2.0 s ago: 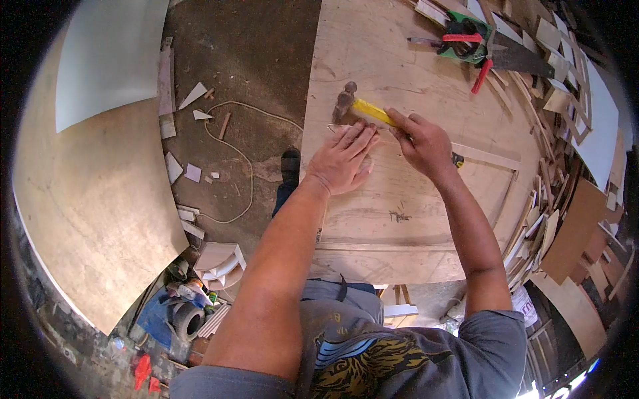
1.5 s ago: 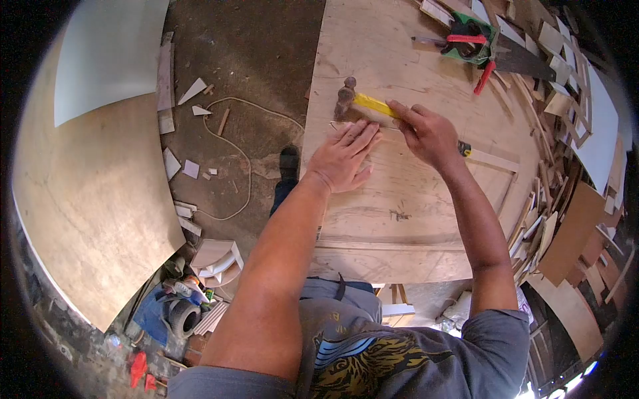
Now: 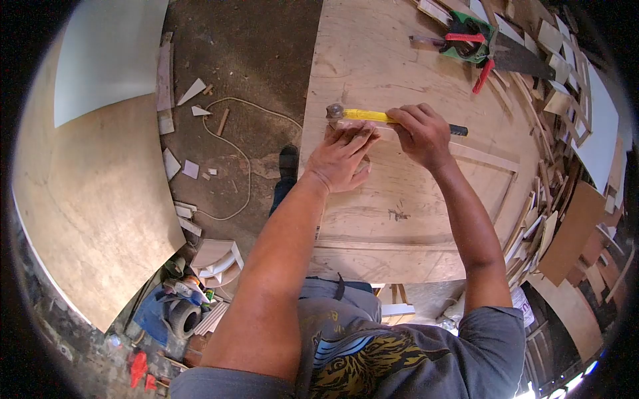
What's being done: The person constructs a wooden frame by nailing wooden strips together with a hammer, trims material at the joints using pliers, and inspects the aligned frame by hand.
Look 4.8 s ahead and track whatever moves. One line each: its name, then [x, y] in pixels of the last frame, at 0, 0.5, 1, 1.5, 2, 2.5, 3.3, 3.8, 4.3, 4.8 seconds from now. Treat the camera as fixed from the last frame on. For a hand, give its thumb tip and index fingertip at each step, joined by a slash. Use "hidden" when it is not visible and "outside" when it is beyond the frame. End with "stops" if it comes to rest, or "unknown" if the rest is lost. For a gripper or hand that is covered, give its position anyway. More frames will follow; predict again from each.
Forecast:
yellow-handled ball-peen hammer: [384, 118] [391, 108] [387, 108] [385, 112] [383, 116] [389, 112] [389, 105] [385, 116] [386, 114] [386, 105]
right hand: [394, 123]/[392, 114] [401, 119]/[397, 99] [396, 121]/[390, 101] [394, 121]/[386, 104] [398, 127]/[384, 110] [399, 124]/[392, 106] [397, 122]/[388, 103] [396, 125]/[388, 108] [399, 122]/[388, 104] [397, 118]/[384, 103]

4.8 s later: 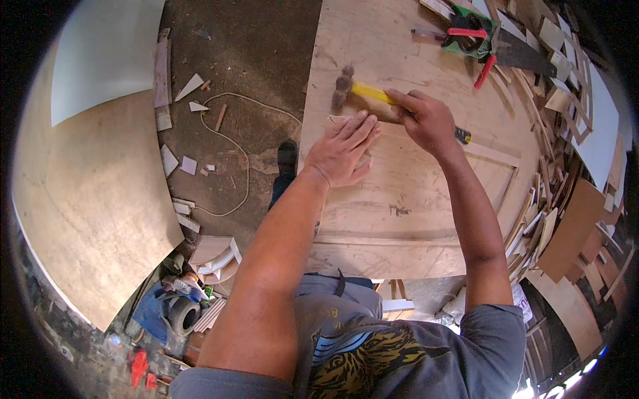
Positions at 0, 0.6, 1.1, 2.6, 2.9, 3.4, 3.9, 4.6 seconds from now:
yellow-handled ball-peen hammer: [387, 99] [391, 109] [456, 173] [453, 202] stops
left hand: [367, 164]/[378, 128] [367, 165]/[379, 129] [371, 160]/[380, 128] [364, 206]/[364, 187] [376, 219]/[375, 201] [419, 214]/[415, 199] [457, 221]/[456, 208] [518, 166]/[521, 157]
right hand: [399, 112]/[386, 97] [401, 119]/[394, 102] [446, 189]/[455, 185] [403, 215]/[409, 212] [403, 210]/[408, 209] [415, 212]/[415, 205] [467, 214]/[466, 209] [505, 195]/[507, 192]

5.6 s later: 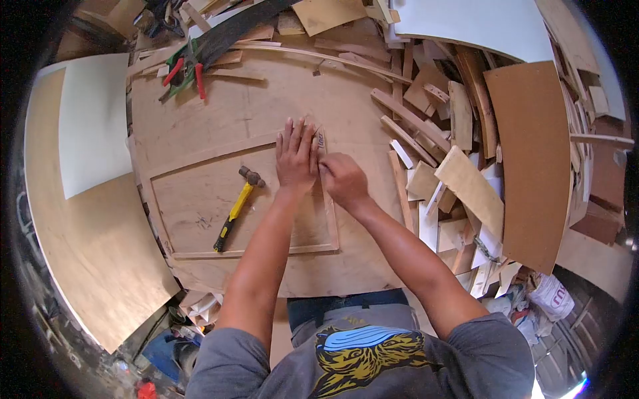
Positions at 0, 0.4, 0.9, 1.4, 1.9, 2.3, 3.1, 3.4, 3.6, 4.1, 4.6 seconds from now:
left hand: [315, 145]/[309, 123] [325, 156]/[308, 128] stops
right hand: [325, 166]/[325, 160] [321, 113]/[321, 111] [320, 116]/[320, 113] stops

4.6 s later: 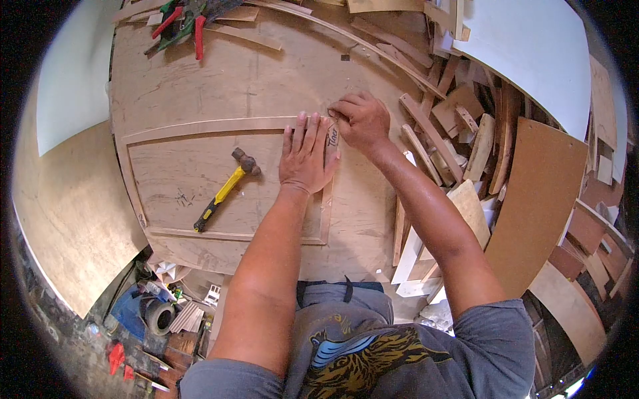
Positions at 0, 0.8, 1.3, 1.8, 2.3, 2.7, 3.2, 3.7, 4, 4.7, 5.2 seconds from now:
yellow-handled ball-peen hammer: [226, 188] [226, 188] [226, 188] [222, 193] [208, 173] [357, 142] [373, 143] [392, 89] [388, 89] [384, 88] [386, 95]
right hand: [337, 112]/[335, 109] [336, 115]/[336, 110] [333, 114]/[334, 107] [252, 172]/[245, 166] [245, 158]/[242, 152] [383, 112]/[364, 100] [373, 124]/[375, 102] [381, 98]/[384, 81] [380, 97]/[369, 80] [373, 95]/[360, 79] [378, 104]/[362, 86]

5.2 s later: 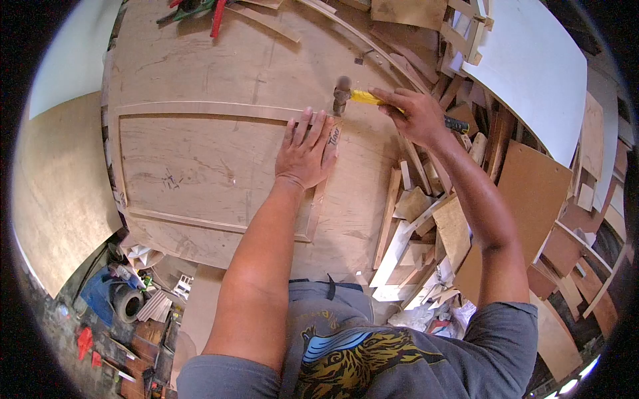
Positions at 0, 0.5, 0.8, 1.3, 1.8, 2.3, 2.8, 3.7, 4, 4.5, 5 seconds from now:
yellow-handled ball-peen hammer: [392, 103] [395, 101] [391, 99] [391, 99] [393, 99] [401, 105] [405, 135] [402, 144] [402, 146] [386, 165] [384, 148]
left hand: [332, 152]/[329, 118] [333, 152]/[330, 118] [332, 152]/[331, 119] [332, 152]/[332, 119] [332, 153]/[331, 120] [331, 154]/[330, 120] [324, 174]/[324, 145] [295, 132]/[268, 121] [292, 137]/[267, 125] stops
right hand: [384, 111]/[372, 91] [384, 103]/[377, 85] [382, 100]/[374, 84] [383, 104]/[374, 88] [385, 104]/[376, 89] [386, 102]/[384, 83] [393, 132]/[392, 112] [392, 142]/[391, 121] [392, 143]/[391, 123] [377, 162]/[377, 142] [377, 152]/[370, 133]

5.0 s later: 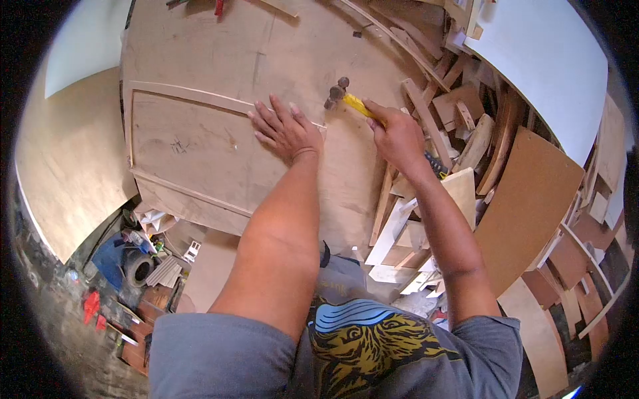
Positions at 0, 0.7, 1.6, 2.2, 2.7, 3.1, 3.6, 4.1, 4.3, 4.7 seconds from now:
yellow-handled ball-peen hammer: [378, 120] [379, 122] [379, 123] [379, 125] [378, 134] [377, 97] [372, 110] stops
rectangular wooden frame: [217, 153] [217, 153] [217, 153] [217, 153] [217, 153] [217, 153] [217, 153] [202, 150] [202, 149] [204, 140]
left hand: [294, 108]/[269, 96] [295, 109]/[270, 95] [293, 109]/[270, 94] [295, 110]/[271, 95] [294, 109]/[271, 95] [294, 109]/[271, 95] [295, 110]/[272, 96] [132, 145]/[127, 136] [125, 142]/[128, 139] [130, 150]/[135, 148]
right hand: [372, 123]/[366, 105] [371, 125]/[362, 105] [372, 127]/[362, 111] [372, 131]/[363, 113] [371, 134]/[367, 115] [369, 103]/[382, 85] [333, 168]/[350, 157] [282, 206]/[302, 208] [286, 207]/[299, 205] [302, 195]/[317, 191]

